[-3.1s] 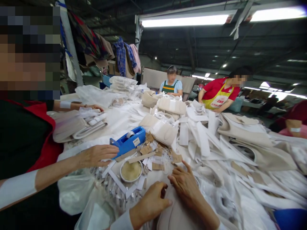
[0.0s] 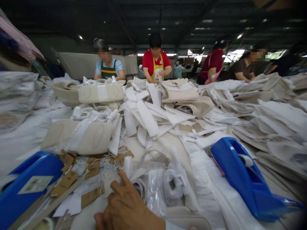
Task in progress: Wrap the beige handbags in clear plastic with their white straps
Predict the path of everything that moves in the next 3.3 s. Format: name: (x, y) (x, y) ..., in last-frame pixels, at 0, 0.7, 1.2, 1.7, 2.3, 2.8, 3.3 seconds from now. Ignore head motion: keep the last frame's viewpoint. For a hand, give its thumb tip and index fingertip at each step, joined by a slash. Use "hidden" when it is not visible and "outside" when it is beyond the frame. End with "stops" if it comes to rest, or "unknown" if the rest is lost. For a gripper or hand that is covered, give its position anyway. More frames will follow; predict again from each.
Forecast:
beige handbag with wrapped straps: (161, 217) (151, 204) outside outside outside outside outside
white foam sheet: (148, 119) (151, 121) (130, 121) outside outside outside outside
right hand: (95, 226)/(109, 222) (89, 224)/(102, 213) (98, 216)/(108, 220) (92, 221)/outside (91, 223)/outside (96, 221)/outside (99, 220)/outside

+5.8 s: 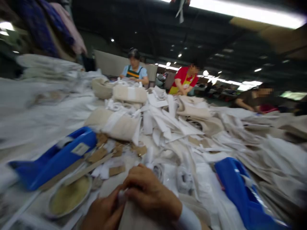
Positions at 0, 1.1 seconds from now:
beige handbag with wrapped straps: (149, 216) outside
right hand: (122, 197)/(120, 195) (120, 199)/(128, 205)

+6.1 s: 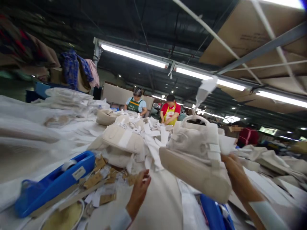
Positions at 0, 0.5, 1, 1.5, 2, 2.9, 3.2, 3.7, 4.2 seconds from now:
left hand: (153, 178)/(152, 173) (125, 227)/(132, 215) (138, 209)/(138, 192) (137, 178)/(142, 173) (163, 178)/(163, 180) (122, 212)/(127, 204) (127, 209)/(132, 204) outside/(173, 224) outside

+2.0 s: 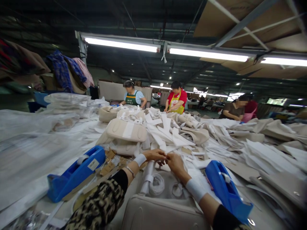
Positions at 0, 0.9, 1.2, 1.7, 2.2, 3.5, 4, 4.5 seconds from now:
beige handbag with wrapped straps: (164, 210) (168, 229) (168, 219) (167, 222) (166, 222) (148, 203) (157, 194) (159, 205)
left hand: (167, 159)/(167, 161) (134, 190)/(138, 184) (137, 187)/(142, 183) (181, 217)/(178, 192) (192, 222)/(184, 199) (132, 214)/(137, 194) (141, 199)/(139, 199) (137, 190)/(142, 188)
right hand: (168, 160)/(166, 161) (208, 200)/(199, 191) (204, 193)/(194, 189) (200, 195)/(194, 187) (198, 195)/(196, 203) unknown

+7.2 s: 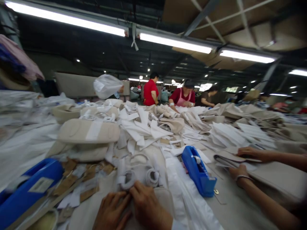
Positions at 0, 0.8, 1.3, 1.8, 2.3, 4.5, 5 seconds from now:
beige handbag with wrapped straps: (137, 210) (130, 210) (132, 227) (133, 216) (136, 229) hidden (148, 215)
right hand: (135, 199)/(130, 196) (135, 199)/(128, 197) (137, 196)/(129, 194) (137, 194)/(129, 193) (139, 195)/(130, 189) (128, 161)/(124, 151) (174, 181)/(169, 183)

